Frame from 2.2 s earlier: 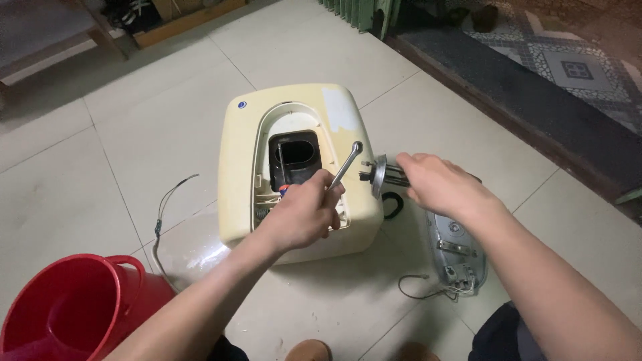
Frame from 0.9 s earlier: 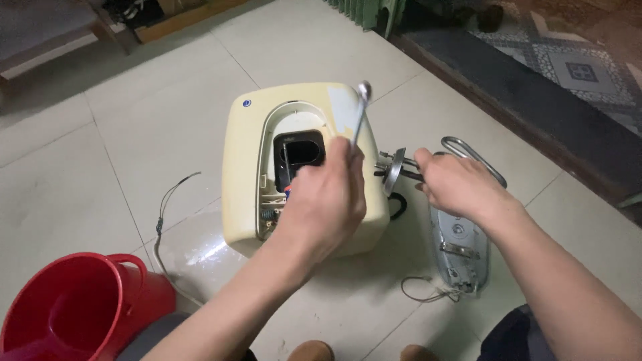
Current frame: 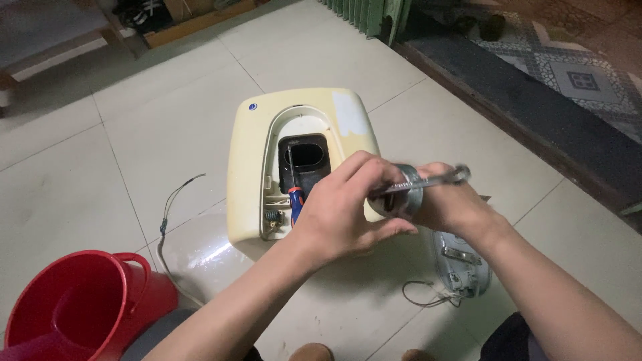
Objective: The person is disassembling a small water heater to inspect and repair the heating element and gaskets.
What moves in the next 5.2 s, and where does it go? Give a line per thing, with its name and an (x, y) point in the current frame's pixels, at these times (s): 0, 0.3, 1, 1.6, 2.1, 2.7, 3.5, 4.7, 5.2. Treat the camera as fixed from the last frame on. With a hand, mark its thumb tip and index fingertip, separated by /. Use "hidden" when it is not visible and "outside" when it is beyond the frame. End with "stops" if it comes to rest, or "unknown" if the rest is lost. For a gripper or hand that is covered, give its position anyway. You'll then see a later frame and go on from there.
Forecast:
silver ring wrench: (416, 183) (426, 198) (426, 218) (295, 117) (284, 185) (286, 169) (288, 151) (270, 160) (272, 171)
metal heating element with oval flange: (404, 193) (410, 202) (411, 199) (404, 175) (378, 205) (382, 176) (348, 143) (322, 147) (322, 153)
left hand: (414, 229)/(395, 181) (417, 244)/(398, 189) (428, 234)/(396, 194) (345, 131)/(335, 119) (323, 187)/(329, 190) (354, 272)/(335, 217) (302, 169)/(308, 166) (286, 178)/(291, 175) (287, 182)/(292, 183)
right hand: (396, 203)/(399, 198) (391, 211)/(409, 210) (397, 208)/(417, 211) (384, 198)/(373, 173) (377, 225)/(356, 179) (353, 158)/(348, 161) (406, 225)/(407, 225) (404, 213)/(407, 215) (382, 207)/(386, 192)

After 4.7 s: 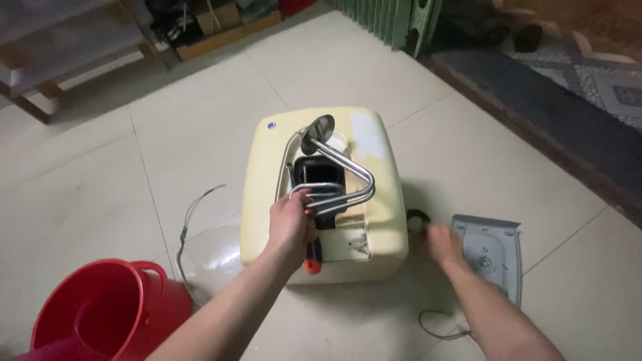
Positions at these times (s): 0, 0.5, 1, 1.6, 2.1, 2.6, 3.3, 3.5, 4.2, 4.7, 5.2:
silver ring wrench: (290, 180) (291, 192) (291, 187) (288, 195) (287, 197) (313, 206) (300, 221) (304, 233) (295, 214) (292, 208) (200, 172)
metal heating element with oval flange: (343, 168) (343, 175) (345, 174) (358, 197) (359, 210) (379, 239) (353, 266) (343, 300) (341, 279) (337, 280) (343, 204)
black rubber gasket ring: (416, 224) (416, 224) (427, 208) (445, 184) (411, 161) (397, 165) (396, 183) (393, 188) (389, 223) (386, 243) (381, 211)
left hand: (305, 200)/(311, 196) (307, 204)/(312, 204) (308, 204)/(313, 205) (295, 229)/(313, 206) (287, 234)/(307, 216) (295, 240)/(324, 230) (281, 252)/(305, 240) (279, 262)/(306, 251) (275, 246)/(299, 235) (264, 245)/(298, 224) (235, 212)/(219, 161)
right hand: (428, 234)/(431, 236) (405, 228)/(409, 211) (405, 233)/(412, 225) (436, 184)/(449, 172) (434, 142)/(425, 130) (399, 163)/(394, 149) (377, 202)/(385, 167) (383, 201)/(381, 176) (380, 209)/(365, 207) (364, 237)/(350, 231) (400, 168)/(374, 177)

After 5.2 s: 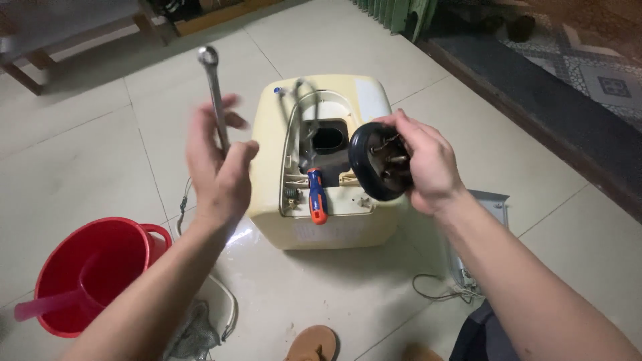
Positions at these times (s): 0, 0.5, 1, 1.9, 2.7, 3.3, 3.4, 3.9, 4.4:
silver ring wrench: (218, 105) (319, 137) (324, 143) (322, 140) (282, 110) (257, 135) (245, 137) (245, 145) (279, 110)
metal heating element with oval flange: (346, 150) (348, 138) (347, 150) (357, 136) (380, 73) (436, 43) (419, 50) (393, 100) (401, 111)
black rubber gasket ring: (380, 161) (365, 165) (358, 176) (354, 152) (378, 96) (406, 61) (387, 71) (364, 117) (366, 126)
left hand: (250, 145)/(235, 99) (347, 149)/(341, 142) (335, 157)/(338, 160) (347, 163)/(344, 147) (297, 107)/(301, 117) (267, 147)/(265, 151) (261, 151)/(256, 152) (262, 154)/(258, 155) (282, 118)/(274, 122)
right hand: (401, 114)/(376, 126) (379, 131)/(369, 138) (363, 145)/(359, 150) (370, 126)/(366, 127) (400, 88)/(398, 69) (410, 59)/(428, 49) (382, 69)/(400, 61) (364, 127)/(379, 117) (355, 137)/(376, 127)

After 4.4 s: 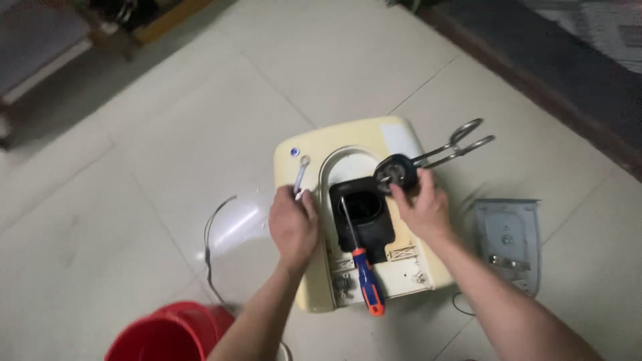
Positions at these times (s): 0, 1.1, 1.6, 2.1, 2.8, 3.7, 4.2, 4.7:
silver ring wrench: (299, 180) (302, 173) (300, 174) (299, 176) (301, 176) (304, 171) (313, 170) (372, 258)
metal heating element with oval flange: (433, 157) (436, 155) (434, 161) (431, 155) (429, 155) (437, 160) (434, 153) (414, 269)
black rubber gasket ring: (395, 175) (396, 170) (396, 169) (395, 170) (392, 172) (396, 176) (405, 177) (412, 276)
left hand: (305, 192)/(296, 193) (309, 191)/(298, 187) (306, 191)/(296, 188) (305, 193)/(296, 189) (305, 192)/(296, 187) (309, 186)/(299, 183) (323, 183)/(305, 177) (390, 277)/(344, 281)
right hand: (384, 190)/(406, 175) (392, 180)/(417, 172) (391, 176)/(415, 171) (393, 180)/(412, 170) (389, 182)/(406, 173) (396, 182)/(412, 173) (402, 187)/(418, 164) (405, 245)/(381, 229)

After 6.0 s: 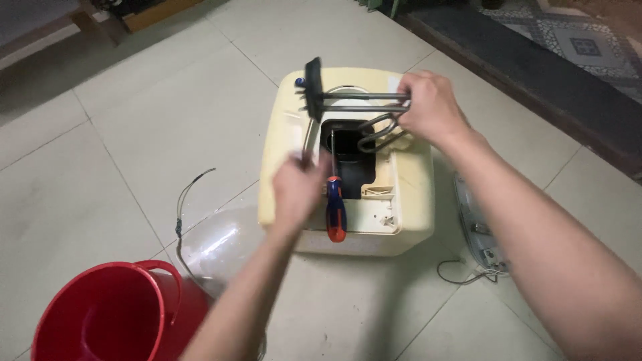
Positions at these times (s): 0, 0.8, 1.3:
metal heating element with oval flange: (366, 105) (336, 121) (326, 121)
black rubber gasket ring: (314, 90) (288, 110) (285, 103)
blue and orange screwdriver: (334, 191) (369, 262) hidden
left hand: (332, 153)/(315, 166) (338, 277)/(341, 269) unknown
right hand: (405, 112)/(400, 101) (372, 127)/(364, 129) (340, 127)/(360, 134)

